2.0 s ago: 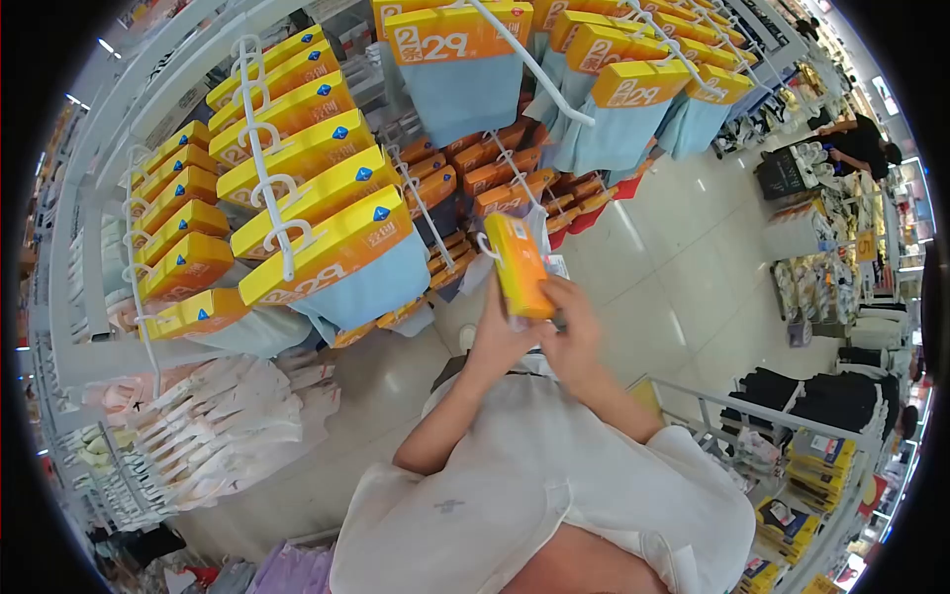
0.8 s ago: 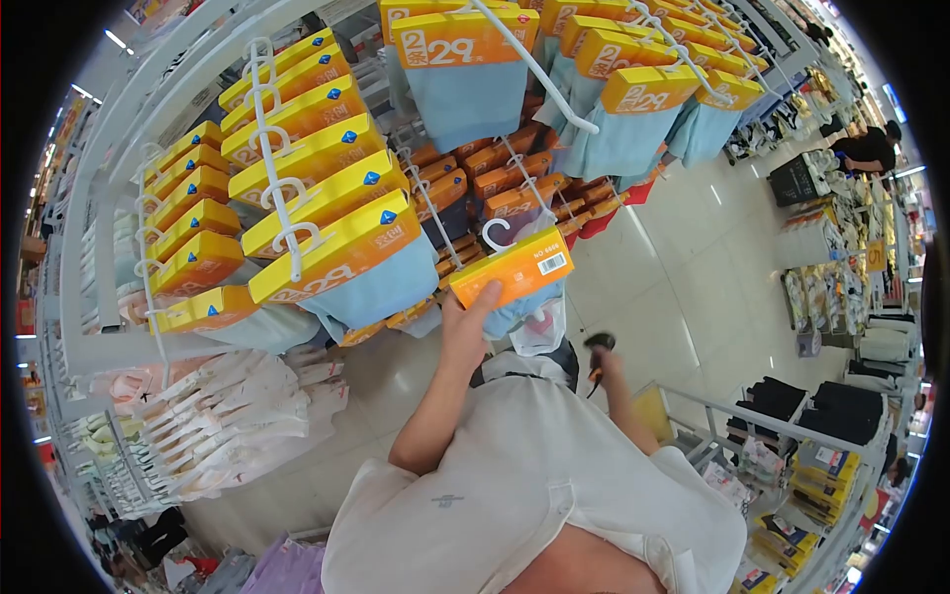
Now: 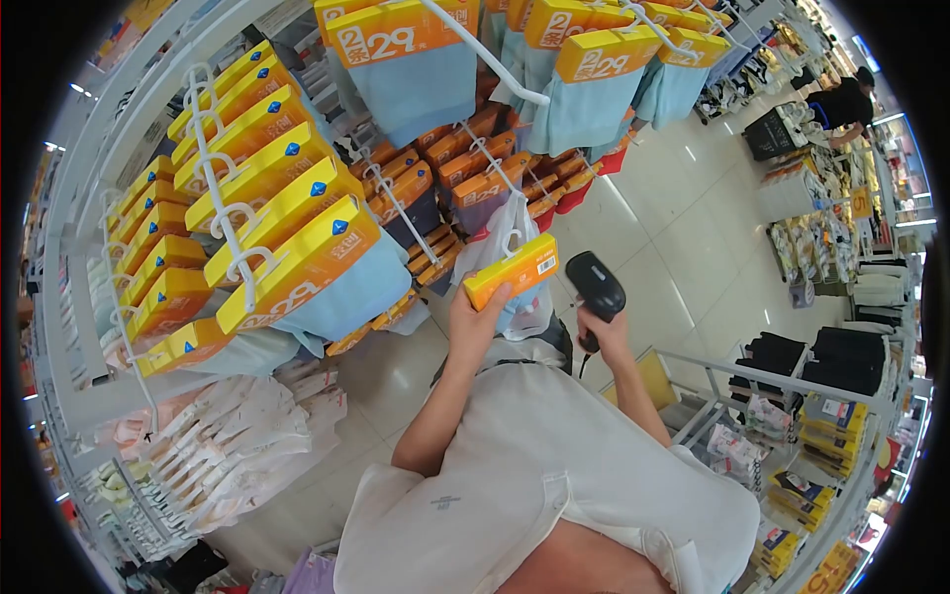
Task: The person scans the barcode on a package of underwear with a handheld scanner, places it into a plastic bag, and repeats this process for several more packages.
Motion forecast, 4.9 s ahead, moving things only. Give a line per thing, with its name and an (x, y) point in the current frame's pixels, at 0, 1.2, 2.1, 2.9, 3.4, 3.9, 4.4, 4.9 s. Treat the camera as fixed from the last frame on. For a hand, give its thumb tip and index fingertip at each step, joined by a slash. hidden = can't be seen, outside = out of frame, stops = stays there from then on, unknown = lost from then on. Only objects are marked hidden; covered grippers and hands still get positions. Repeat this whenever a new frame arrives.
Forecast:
blue and navy underwear pack with yellow-orange header: (514, 279) (518, 256) (455, 95) (423, 85) stops
white plastic bag with red print: (514, 245) (514, 245) (514, 245) (514, 245) (547, 259) (560, 252) (554, 256) (564, 257)
left hand: (505, 285)/(495, 276) (528, 305)/(504, 261) (481, 324)/(468, 296) (502, 310)/(468, 291) (498, 307)/(490, 307) (508, 315)/(503, 317) (509, 317)/(504, 319) (490, 315)/(485, 316)
right hand: (581, 313)/(583, 302) (518, 326)/(533, 281) (503, 57)/(502, 37) (505, 217)/(523, 174) (524, 295)/(524, 275) (500, 269)/(499, 239) (485, 256)/(489, 234) (512, 283)/(518, 264)

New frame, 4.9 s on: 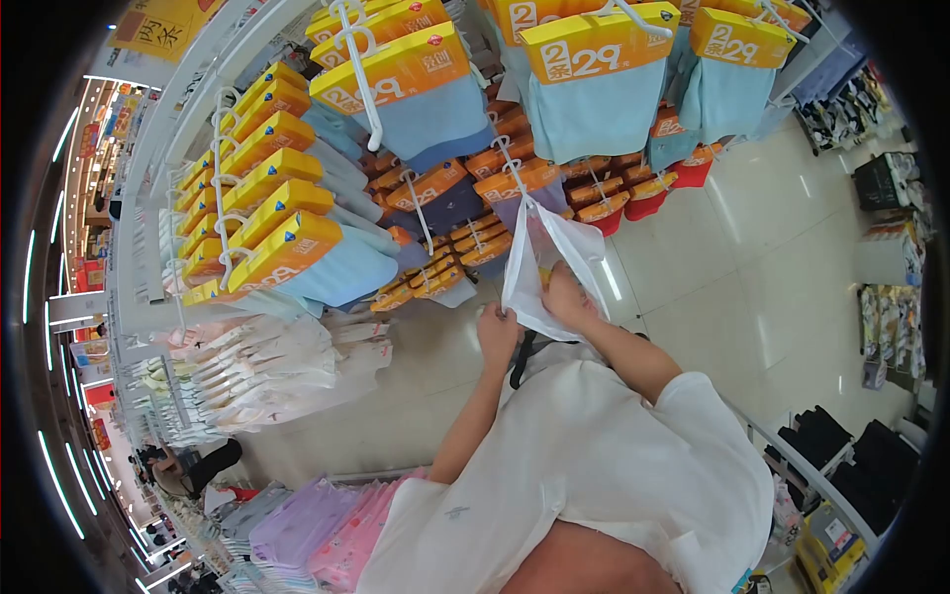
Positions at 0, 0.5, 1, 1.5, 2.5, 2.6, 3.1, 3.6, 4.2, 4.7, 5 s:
gray and pale blue underwear pack with yellow-orange header: hidden (580, 286) (541, 286) (553, 290) (532, 318) (526, 332) (551, 296) (528, 283) (512, 280) (525, 281) (535, 288)
black handheld barcode scanner: hidden hidden hidden hidden hidden hidden hidden hidden (643, 350) (625, 297) (600, 307)
white plastic bag with red print: (549, 275) (509, 322) stops
left hand: (509, 311)/(505, 310) (499, 301)/(481, 290) (539, 311)/(514, 287) (527, 313)/(475, 272) (508, 284)/(533, 255) (518, 288)/(548, 253) (495, 281)/(500, 254) (498, 285)/(496, 272) (483, 281)/(482, 271) (505, 287)/(497, 275) (519, 296)/(510, 285)
right hand: (545, 284)/(556, 266) (617, 285)/(627, 261) (576, 310)/(619, 248) (597, 296)/(595, 267) (522, 385)/(533, 350) (510, 396)/(517, 368) (593, 326)/(597, 291) (653, 265)/(659, 261) (631, 350)/(640, 362) (619, 330)/(621, 321) (595, 337)/(597, 321)

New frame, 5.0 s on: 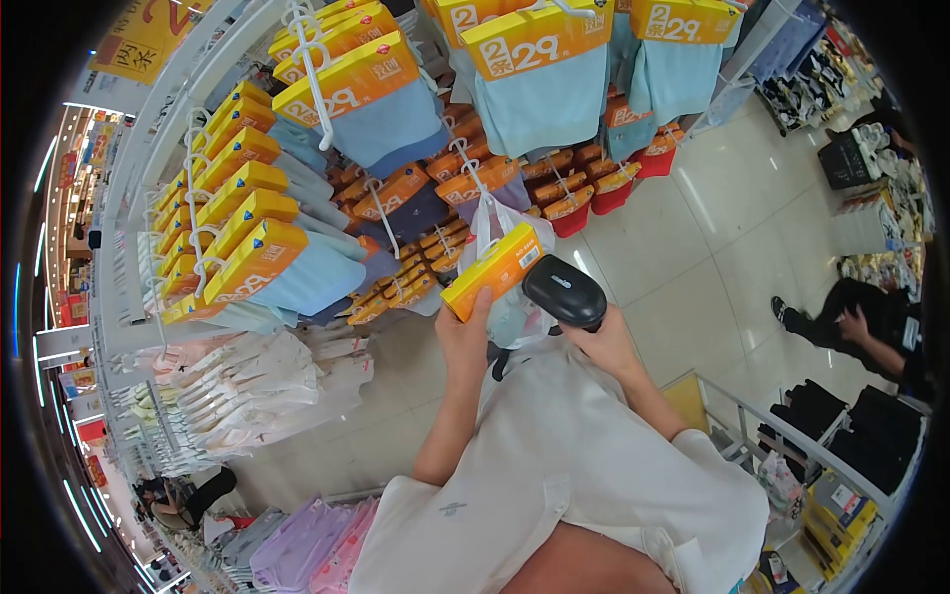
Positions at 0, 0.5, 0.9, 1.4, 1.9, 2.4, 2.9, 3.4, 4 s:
gray and pale blue underwear pack with yellow-orange header: (499, 281) (491, 282) (487, 285) (492, 268) (487, 264) (459, 263) (371, 137) stops
black handheld barcode scanner: (566, 294) (598, 261) (607, 317) hidden hidden hidden hidden hidden hidden
white plastic bag with red print: (508, 297) (508, 297) (508, 297) (508, 297) (508, 297) (508, 297) (508, 297) (508, 297) (492, 274)
left hand: (483, 289)/(475, 281) (463, 286)/(462, 279) (450, 288)/(453, 279) (483, 285)/(468, 270) (476, 299)/(403, 260) (430, 276)/(405, 261) (440, 314)/(426, 300) (456, 332)/(446, 323) (492, 317)/(470, 306)
right hand: (563, 324)/(564, 309) (588, 284)/(596, 282) (597, 321)/(607, 328) (533, 303)/(540, 261) (508, 275)/(516, 236) (481, 249)/(485, 195) (387, 102)/(404, 42) (382, 88)/(408, 48) (501, 291)/(500, 280)

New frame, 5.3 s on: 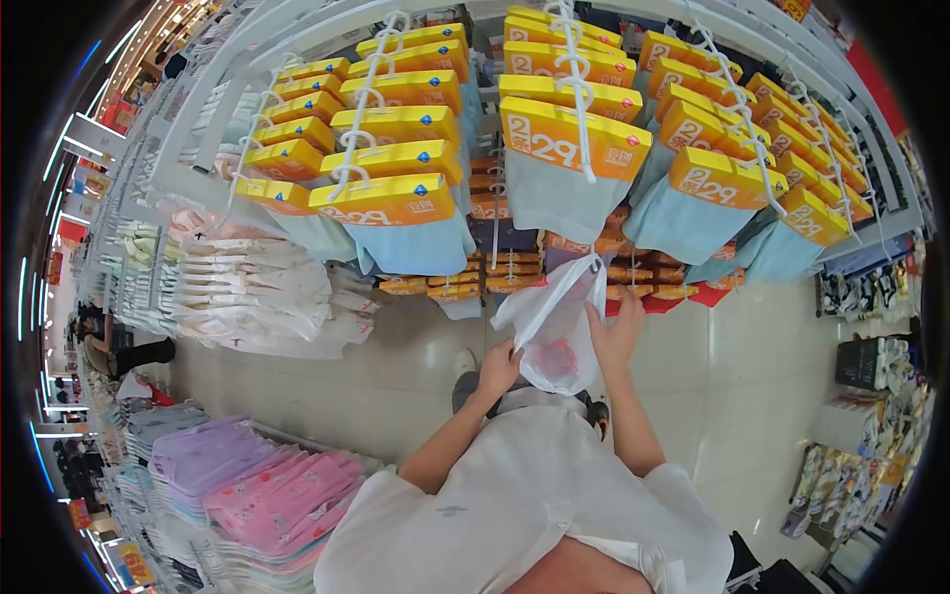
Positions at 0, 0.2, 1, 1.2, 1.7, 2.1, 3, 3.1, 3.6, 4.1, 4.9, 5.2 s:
light blue underwear pack with yellow-orange header: (392, 220) (392, 220) (392, 220) (392, 220) (392, 220) (392, 223) (346, 359) (354, 354) (376, 344) (382, 345) (363, 322) (364, 318)
white plastic bag with red print: (555, 330) (545, 336) (464, 331) (458, 326) (453, 333) (455, 320) stops
left hand: (522, 351)/(517, 348) (516, 360)/(512, 354) (454, 343)/(454, 352) (460, 338)/(457, 344) (458, 355)/(454, 336) (426, 353)/(427, 342) (339, 341)/(367, 342) (345, 340)/(374, 344) (340, 320)/(363, 319) (342, 338)/(357, 332) (321, 318)/(342, 313) (322, 316)/(342, 310)
right hand: (602, 301)/(616, 294) (593, 301)/(599, 296) (520, 261)/(529, 270) (525, 266)/(535, 273) (481, 275)/(515, 252) (396, 232)/(438, 191) (347, 339)/(356, 319) (352, 334)/(364, 316) (370, 328)/(375, 319) (394, 327)/(395, 323) (499, 431)/(503, 438) (516, 425)/(514, 428)

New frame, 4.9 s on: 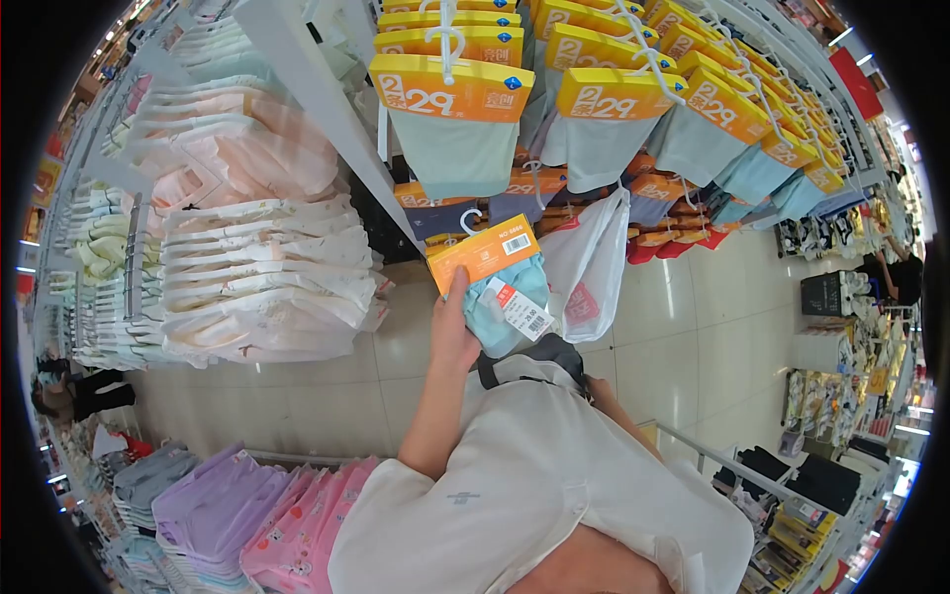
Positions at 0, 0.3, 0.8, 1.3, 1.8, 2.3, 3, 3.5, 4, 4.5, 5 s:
light blue underwear pack with yellow-orange header: (490, 275) (490, 271) (475, 280) (486, 285) (504, 301) (557, 326) (611, 329) (642, 323) (599, 276) (574, 282) hidden
black handheld barcode scanner: hidden (590, 375) (608, 331) (571, 336) (597, 389) hidden hidden hidden hidden hidden hidden
white plastic bag with red print: (585, 270) (585, 270) (585, 270) (585, 270) (585, 270) (585, 270) (585, 270) (585, 270) (603, 259) (606, 271) (629, 265)
left hand: (457, 271)/(476, 264) (458, 268)/(473, 261) (455, 279)/(461, 272) (461, 282)/(467, 278) (477, 287)/(485, 286) (548, 312)/(543, 311) (582, 333)/(575, 336) (568, 310)/(551, 310) (563, 310)/(554, 303) (553, 314)/(542, 308) (589, 256)/(555, 226)
right hand: (584, 382)/(588, 388) (593, 373)/(591, 378) (601, 357)/(603, 351) (572, 357)/(579, 348) (596, 381)/(591, 386) (632, 332)/(616, 326) (643, 334)/(643, 323) (658, 336)/(668, 328) (604, 292)/(617, 283) (575, 304)/(585, 297) (596, 305)/(597, 298)

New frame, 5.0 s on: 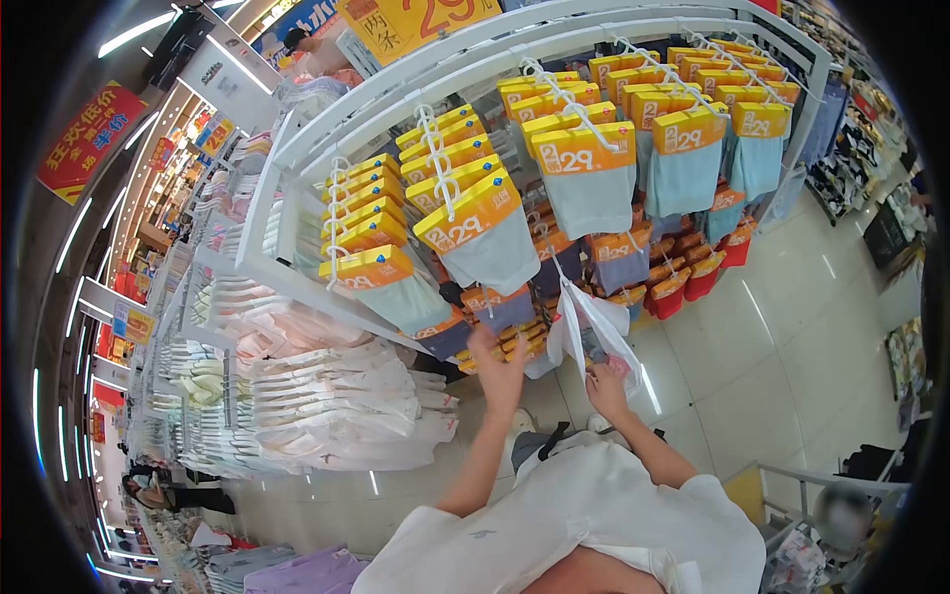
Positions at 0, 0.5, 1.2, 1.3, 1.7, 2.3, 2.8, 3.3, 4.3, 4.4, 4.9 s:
pale gray underwear pack with yellow-orange header: (478, 232) (495, 224) (566, 360) (583, 373) (586, 380) (601, 355) (605, 363) (603, 365) (586, 350) stops
black handheld barcode scanner: hidden hidden hidden hidden hidden hidden hidden hidden (688, 365) (674, 364) (648, 373)
white plastic bag with red print: (594, 334) (594, 340) (626, 331) (609, 314) stops
left hand: (528, 343)/(492, 329) (481, 234)/(441, 219) (544, 346)/(537, 325) (565, 360)/(557, 342) (574, 379)/(571, 369) (591, 391)/(577, 354) (583, 358)/(563, 328) (588, 360)/(572, 330) unknown
right hand: (590, 378)/(590, 371) (610, 385)/(611, 377) (638, 360)/(623, 356) (633, 359)/(618, 350) (610, 363)/(608, 351) (622, 363)/(622, 349) (632, 362)/(628, 348) (639, 362)/(635, 346) (682, 381)/(681, 380) (669, 385)/(669, 381) (643, 394)/(645, 389)

